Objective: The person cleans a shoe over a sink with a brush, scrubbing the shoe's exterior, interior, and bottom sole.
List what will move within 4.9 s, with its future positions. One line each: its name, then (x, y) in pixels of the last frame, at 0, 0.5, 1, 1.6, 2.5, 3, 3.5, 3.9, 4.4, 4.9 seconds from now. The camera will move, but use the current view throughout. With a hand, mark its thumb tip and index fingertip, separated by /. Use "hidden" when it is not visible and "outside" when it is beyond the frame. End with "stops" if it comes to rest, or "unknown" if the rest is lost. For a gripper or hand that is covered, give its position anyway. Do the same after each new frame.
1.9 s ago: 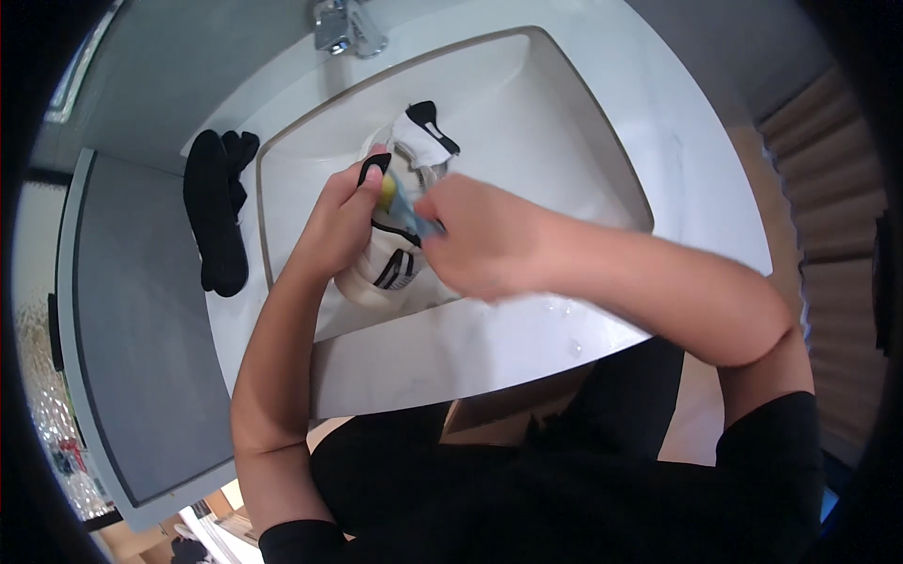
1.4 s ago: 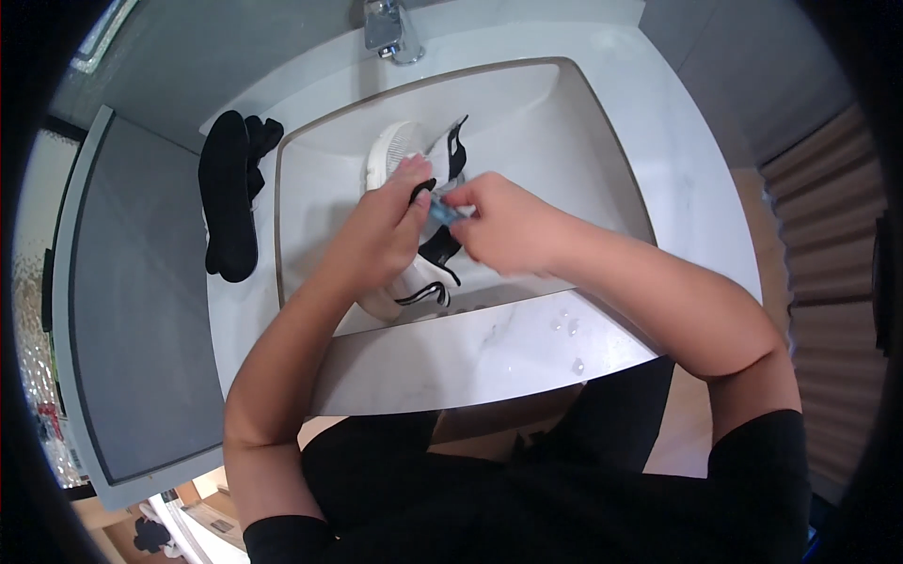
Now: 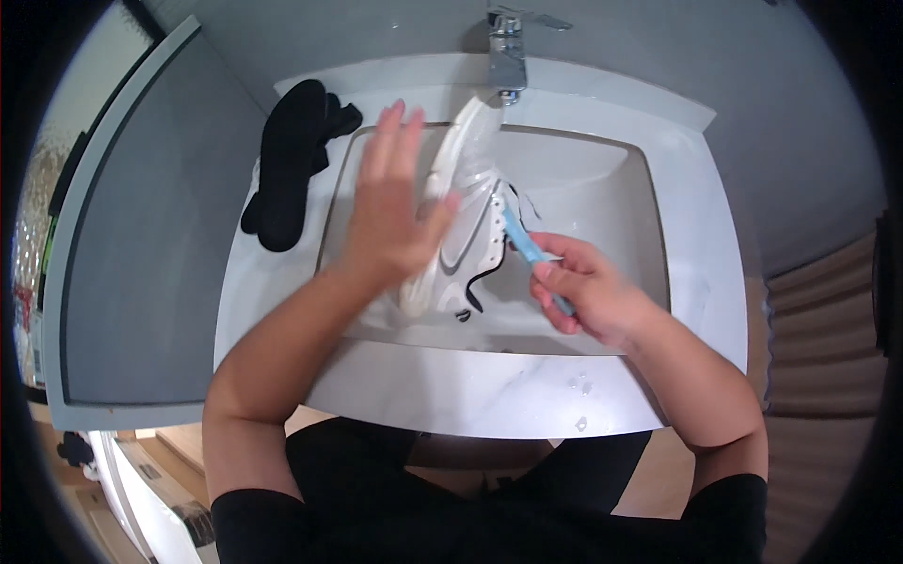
white sneaker with black trim: (460, 209) (435, 230) (457, 251) (469, 248) (470, 244) (470, 246) (466, 244) (476, 232) (458, 199) (459, 203)
blue brush with yellow bristles: (525, 245) (546, 248) (563, 200) (519, 245) (533, 228) (535, 233) (588, 187) (590, 197) (557, 235) (586, 197)
left hand: (458, 207)/(428, 120) (442, 192)/(446, 168) (463, 226)/(460, 200) (432, 267)/(446, 221) (436, 269)/(435, 222) (431, 265)/(429, 226) (434, 275)/(430, 227) (491, 313)/(489, 281) (444, 247)/(463, 200) (463, 165)/(485, 176)
right hand: (537, 268)/(516, 254) (593, 260)/(582, 261) (597, 241)/(572, 208) (565, 286)/(538, 246) (572, 279)/(544, 233) (576, 284)/(549, 242) (607, 221)/(598, 203) (610, 226)/(604, 219) (589, 256)/(576, 249) (605, 237)/(586, 213)

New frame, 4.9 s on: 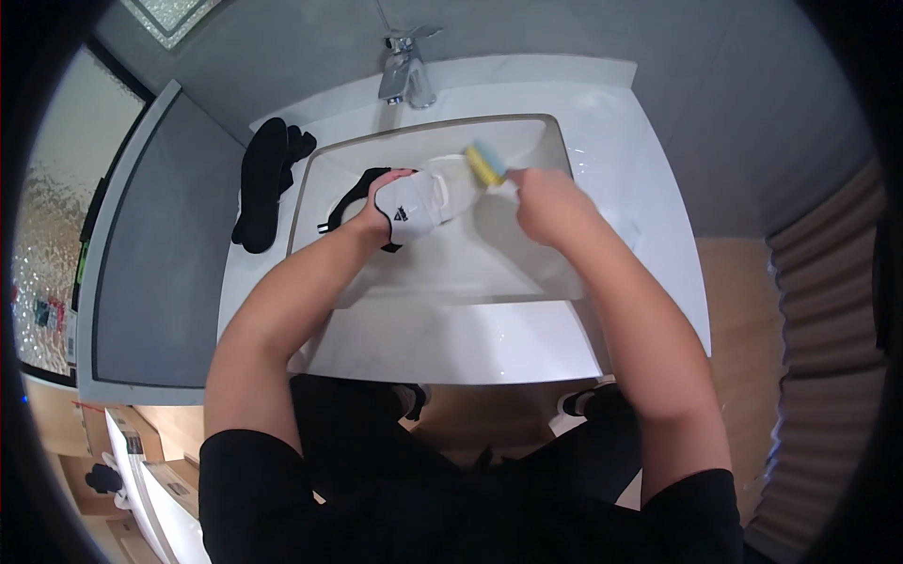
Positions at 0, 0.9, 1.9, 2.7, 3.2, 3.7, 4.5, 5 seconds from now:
white sneaker with black trim: (402, 200) (374, 210) (373, 203) (379, 202) (376, 193) (385, 191) stops
blue brush with yellow bristles: (499, 171) (430, 210) (451, 160) (418, 208) (419, 184) (446, 154) (441, 161) (432, 186)
left hand: (401, 166)/(421, 173) (365, 212)/(398, 181) (359, 205)/(393, 180) (353, 208)/(396, 177) (347, 206)/(393, 170) (348, 212)/(401, 175) (344, 203)/(396, 166) (351, 214)/(402, 175)
right hand: (523, 203)/(506, 185) (484, 237)/(452, 201) (479, 208)/(454, 178) (462, 225)/(437, 199) (456, 227)/(427, 194) (483, 187)/(457, 155) (476, 212)/(443, 176) (478, 209)/(450, 175)

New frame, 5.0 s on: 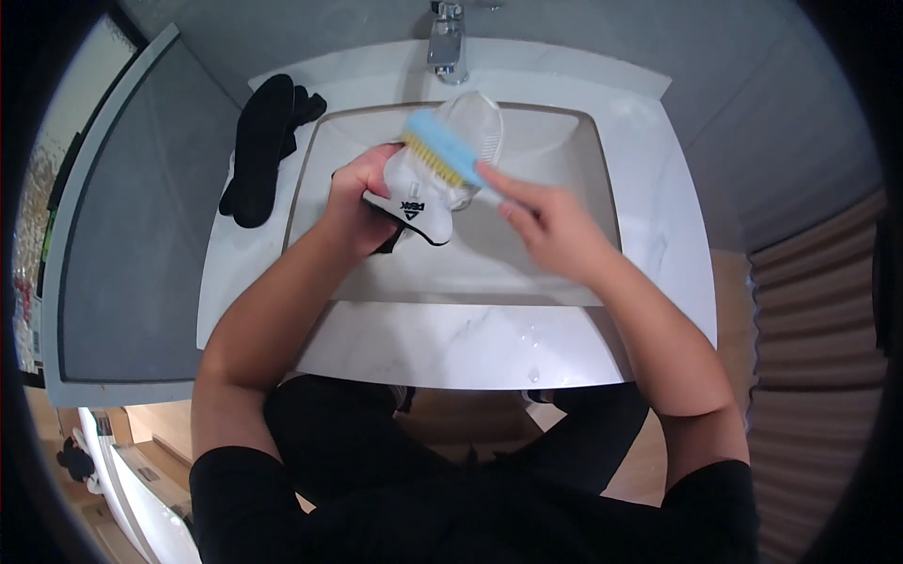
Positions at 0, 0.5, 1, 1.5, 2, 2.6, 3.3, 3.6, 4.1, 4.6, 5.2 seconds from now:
white sneaker with black trim: (427, 169) (430, 207) (422, 216) (427, 216) (420, 194) (391, 179) (391, 189) (399, 193) (401, 191) (435, 207) (451, 187)
blue brush with yellow bristles: (470, 169) (489, 154) (486, 160) (484, 155) (508, 133) (456, 194) (476, 157) (451, 176) (423, 190) (504, 164) (526, 161)
left hand: (383, 189)/(437, 152) (444, 207)/(467, 173) (454, 223)/(460, 192) (459, 179)/(474, 190) (434, 163)/(458, 182) (442, 182)/(438, 177) (457, 214)/(459, 191) (460, 222)/(462, 197) (461, 228)/(468, 206) (442, 207)/(436, 218) (413, 179)/(410, 168)
right hand: (516, 201)/(491, 161) (520, 190)/(501, 152) (516, 197)/(497, 162) (523, 181)/(498, 162) (534, 172)/(517, 138) (527, 206)/(494, 168) (509, 206)/(478, 166) (499, 223)/(462, 179) (474, 237)/(437, 192) (522, 196)/(521, 168) (534, 199)/(544, 198)

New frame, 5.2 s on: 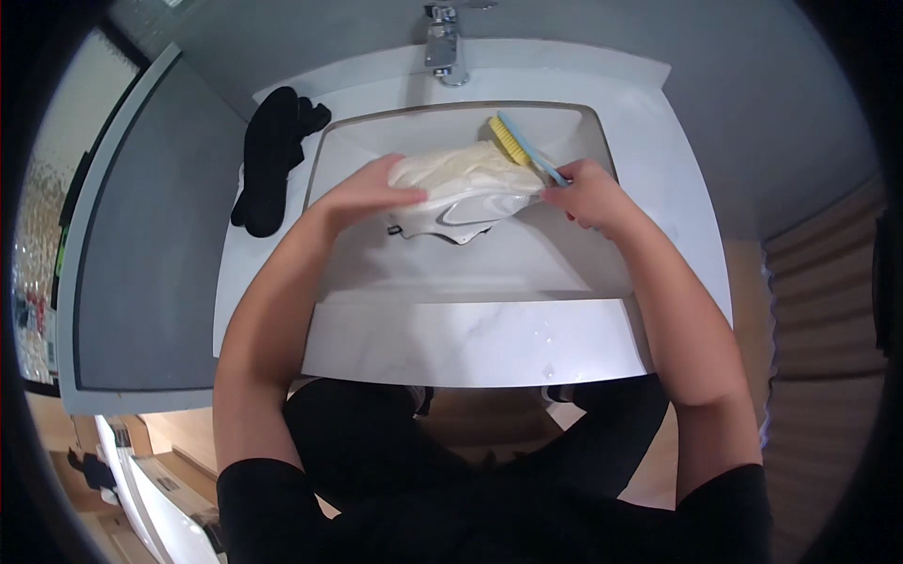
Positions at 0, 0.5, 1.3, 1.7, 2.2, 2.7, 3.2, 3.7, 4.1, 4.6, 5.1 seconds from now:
white sneaker with black trim: (463, 188) (450, 189) (455, 191) (457, 189) (461, 193) (468, 192) (477, 186) (485, 181) (477, 184) (467, 185) (462, 186)
blue brush with yellow bristles: (536, 158) (503, 179) (502, 186) (498, 180) (509, 169) (492, 192) (488, 180) (523, 163) (547, 160) (519, 188) (494, 210)
left hand: (424, 181)/(421, 171) (430, 235)/(401, 182) (443, 234)/(399, 182) (445, 242)/(395, 181) (401, 257)/(417, 192) (416, 253)/(420, 193) (415, 245)/(444, 192) (464, 233)/(441, 177) (460, 224)/(425, 175) (442, 226)/(410, 181) (434, 233)/(414, 185)
right hand: (545, 196)/(556, 195) (541, 204)/(519, 180) (529, 209)/(512, 182) (526, 214)/(505, 186) (538, 196)/(516, 169) (533, 219)/(493, 191) (527, 214)/(498, 187) (549, 190)/(529, 166) (561, 191)/(548, 160) (550, 225)/(521, 192) (543, 246)/(507, 216)

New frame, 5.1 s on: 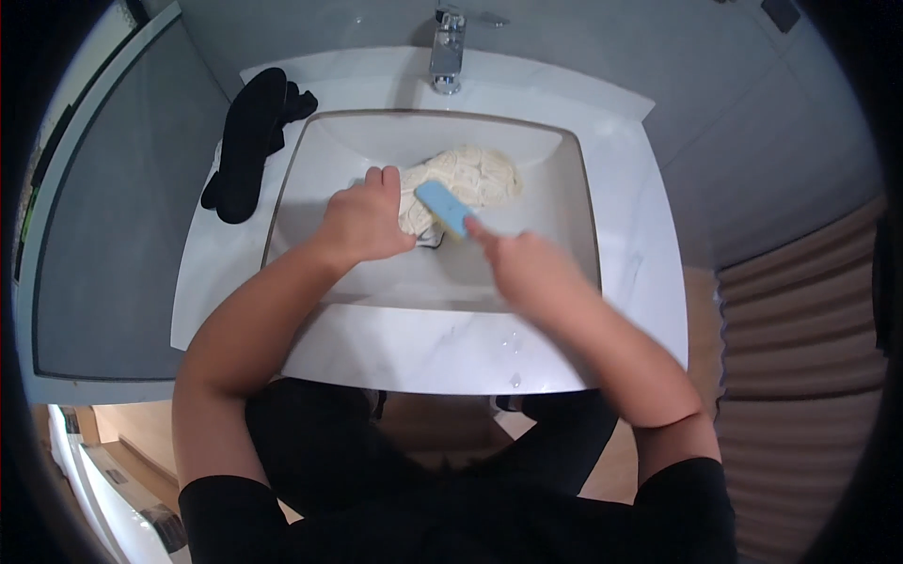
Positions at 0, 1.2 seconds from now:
blue brush with yellow bristles: (464, 221) (505, 185)
right hand: (509, 260)/(476, 228) (520, 215)/(507, 180)

